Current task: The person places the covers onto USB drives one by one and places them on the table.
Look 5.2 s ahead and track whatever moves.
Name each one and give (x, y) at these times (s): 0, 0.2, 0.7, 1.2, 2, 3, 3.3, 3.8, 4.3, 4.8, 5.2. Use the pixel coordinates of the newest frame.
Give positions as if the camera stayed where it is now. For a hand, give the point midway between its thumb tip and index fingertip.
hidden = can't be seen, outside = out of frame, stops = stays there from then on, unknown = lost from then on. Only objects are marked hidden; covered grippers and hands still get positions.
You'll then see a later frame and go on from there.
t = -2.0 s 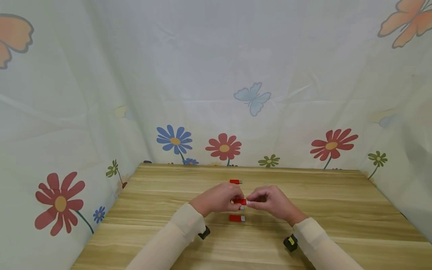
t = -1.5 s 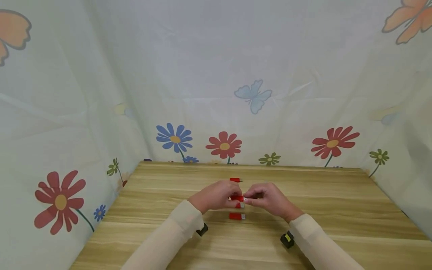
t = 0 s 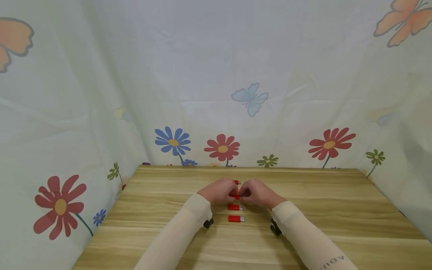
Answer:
left hand: (239, 198) (239, 199) (238, 199) (238, 199) (239, 199) (239, 183) (239, 183) (236, 182) (236, 181) (233, 185) (233, 185)
right hand: (242, 197) (241, 198) (241, 198) (241, 198) (243, 198) (258, 179) (262, 182) (266, 183) (269, 185) stops

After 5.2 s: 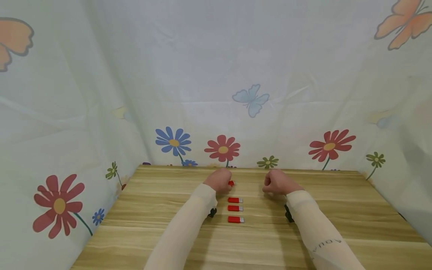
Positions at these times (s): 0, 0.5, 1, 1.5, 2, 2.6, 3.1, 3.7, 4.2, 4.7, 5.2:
red USB drive: (231, 183) (231, 182) (232, 183) (232, 189) (233, 193) stops
clear USB cap: hidden hidden (256, 185) (251, 189) (247, 193) (245, 193) stops
left hand: (232, 185) (233, 184) (234, 184) (235, 190) (235, 194) (237, 195) stops
right hand: (268, 187) (262, 185) (257, 185) (253, 188) (250, 192) (248, 192) (247, 193) (247, 192) (245, 194) stops

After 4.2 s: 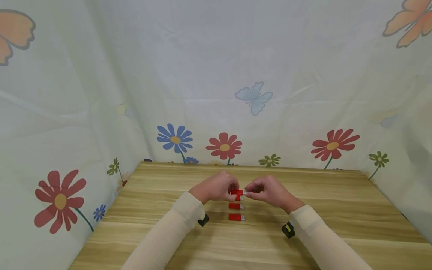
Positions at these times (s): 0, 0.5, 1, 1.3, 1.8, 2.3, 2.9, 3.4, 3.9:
clear USB cap: (245, 193) (244, 193) (244, 192) (242, 191) (242, 187) (242, 184) hidden hidden hidden

